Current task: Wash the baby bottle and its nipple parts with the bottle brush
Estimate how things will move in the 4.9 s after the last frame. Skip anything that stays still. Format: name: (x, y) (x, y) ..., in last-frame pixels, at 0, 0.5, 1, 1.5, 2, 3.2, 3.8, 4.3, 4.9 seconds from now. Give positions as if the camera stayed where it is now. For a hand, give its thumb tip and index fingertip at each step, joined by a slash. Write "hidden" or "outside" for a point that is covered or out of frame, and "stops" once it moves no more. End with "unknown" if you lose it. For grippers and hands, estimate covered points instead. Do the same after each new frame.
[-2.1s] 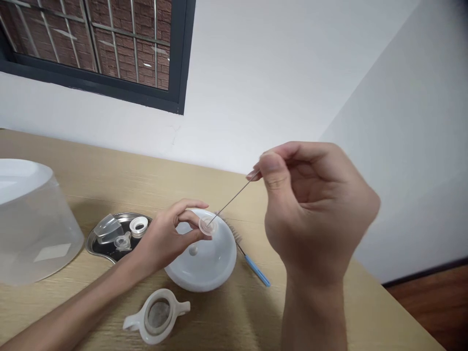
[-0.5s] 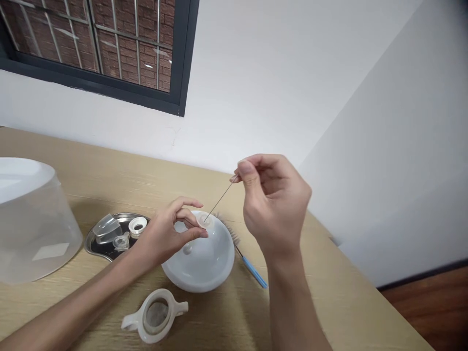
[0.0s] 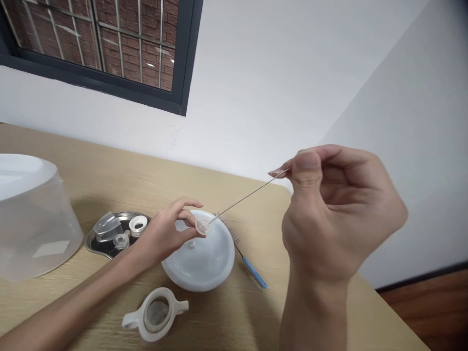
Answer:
clear nipple with weighted straw: (203, 227) (203, 228) (204, 228) (201, 222) (204, 225) (199, 215) stops
thin wire straw brush: (244, 198) (237, 197) (236, 198) (234, 199) (224, 202) (204, 203) (199, 205) stops
left hand: (203, 228)/(200, 208) (204, 227)/(202, 208) (204, 227)/(201, 208) (207, 227)/(199, 205) (207, 225)/(201, 205) (206, 223)/(190, 197) stops
right hand: (307, 152)/(304, 158) (284, 155)/(285, 160) (283, 157)/(282, 161) (275, 159)/(277, 164) (252, 167)/(252, 171) (210, 179)/(210, 183) (205, 182)/(205, 187) stops

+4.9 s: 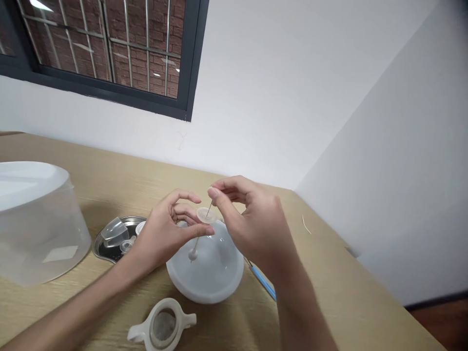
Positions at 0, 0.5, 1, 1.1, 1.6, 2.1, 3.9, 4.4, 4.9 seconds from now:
clear nipple with weighted straw: (205, 217) (208, 214) (206, 213) (206, 212) (216, 229) (209, 229) (208, 228) (198, 211) (210, 233)
thin wire straw brush: (208, 213) (208, 207) (206, 215) (206, 214) (233, 203) (267, 194) (225, 204) (198, 213) hidden
left hand: (212, 229)/(197, 201) (215, 220)/(200, 198) (213, 220)/(200, 196) (212, 221)/(200, 196) (220, 241)/(210, 217) (212, 233)/(204, 210) (207, 230)/(205, 210) (208, 217)/(194, 196) (210, 233)/(206, 212)
right hand: (213, 189)/(210, 192) (212, 196)/(211, 191) (212, 198)/(202, 201) (212, 197)/(203, 201) (248, 173)/(248, 174) (309, 163)/(298, 159) (254, 169)/(233, 179) (201, 195)/(193, 201) unknown

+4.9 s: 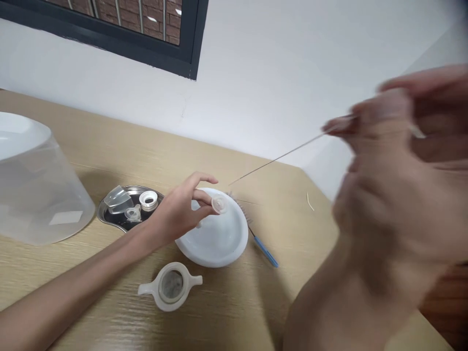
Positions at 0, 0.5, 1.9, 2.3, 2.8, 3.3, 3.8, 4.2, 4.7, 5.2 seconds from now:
clear nipple with weighted straw: (218, 206) (215, 202) (210, 185) (220, 204) (219, 210) (220, 205) (214, 192) (214, 195) (218, 212) (219, 212)
thin wire straw brush: hidden hidden (213, 180) (247, 175) (278, 171) (246, 176) (219, 183) (223, 179) (282, 161) (281, 169)
left hand: (218, 206)/(214, 184) (215, 203)/(212, 180) (221, 195)/(205, 170) (224, 210)/(216, 190) (219, 209)/(217, 192) (221, 206)/(216, 185) (222, 196)/(205, 171) (225, 202)/(208, 174) (223, 214)/(218, 193) (219, 212)/(217, 193)

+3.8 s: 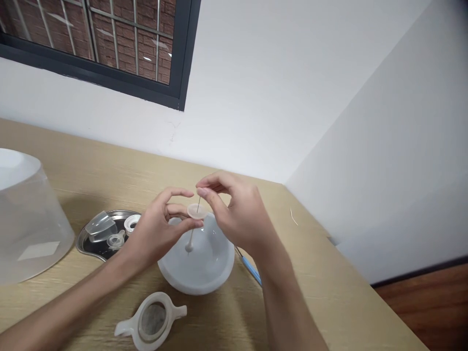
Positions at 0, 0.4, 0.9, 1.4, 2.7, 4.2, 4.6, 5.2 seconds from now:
clear nipple with weighted straw: (196, 214) (197, 218) (202, 234) (203, 234) (206, 230) (145, 234) (141, 246) (119, 253)
thin wire straw brush: (198, 207) (200, 204) (247, 190) (247, 196) (231, 200) hidden hidden (331, 219)
left hand: (203, 218)/(189, 195) (206, 224)/(192, 197) (206, 235)/(201, 215) (203, 234)/(200, 215) (212, 233)/(198, 210) (141, 237)/(148, 230) (145, 242)/(147, 241) (145, 229)/(133, 238)
right hand: (202, 189)/(196, 192) (207, 183)/(200, 186) (275, 157)/(274, 155) (273, 157)/(273, 157) (246, 171)/(240, 172) unknown

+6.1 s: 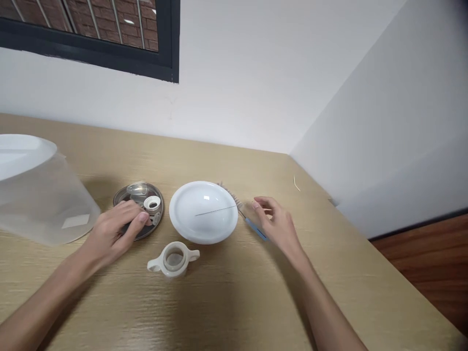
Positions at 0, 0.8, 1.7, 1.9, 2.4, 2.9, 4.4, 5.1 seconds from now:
baby bottle with white handles: (174, 259) (174, 259) (175, 259) (158, 239) (140, 218) (135, 221) (138, 224) (140, 226)
bottle brush with blue handle: (244, 216) (244, 210) (281, 179) (269, 181) (225, 222) (220, 229) (223, 236) (223, 236)
right hand: (251, 203)/(251, 202) (248, 220)/(255, 225) (284, 196)/(286, 197) (275, 201)/(280, 200) (243, 230)/(243, 229) (238, 236)/(236, 234) (240, 238)/(251, 255) (237, 232)/(245, 253)

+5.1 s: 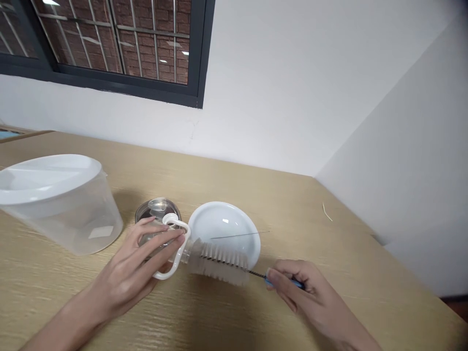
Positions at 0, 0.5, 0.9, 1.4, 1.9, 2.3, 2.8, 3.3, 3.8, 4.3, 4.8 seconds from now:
baby bottle with white handles: (162, 248) (166, 256) (163, 247) (158, 241) stops
bottle brush with blue handle: (246, 270) (244, 277) (238, 258) (237, 250) (234, 243) (237, 252) (236, 247) stops
left hand: (155, 256)/(182, 239) (158, 267)/(189, 248) (161, 254)/(186, 235) (157, 247)/(179, 229) (158, 246)/(178, 227) stops
right hand: (265, 268)/(273, 296) (262, 273)/(275, 306) (270, 272)/(266, 262) (275, 261)/(278, 244) (278, 258)/(278, 240) (287, 252)/(281, 259) (287, 250)/(284, 259) (282, 250)/(278, 252) (282, 252)/(280, 261) (281, 252)/(279, 273) (284, 248)/(284, 277)

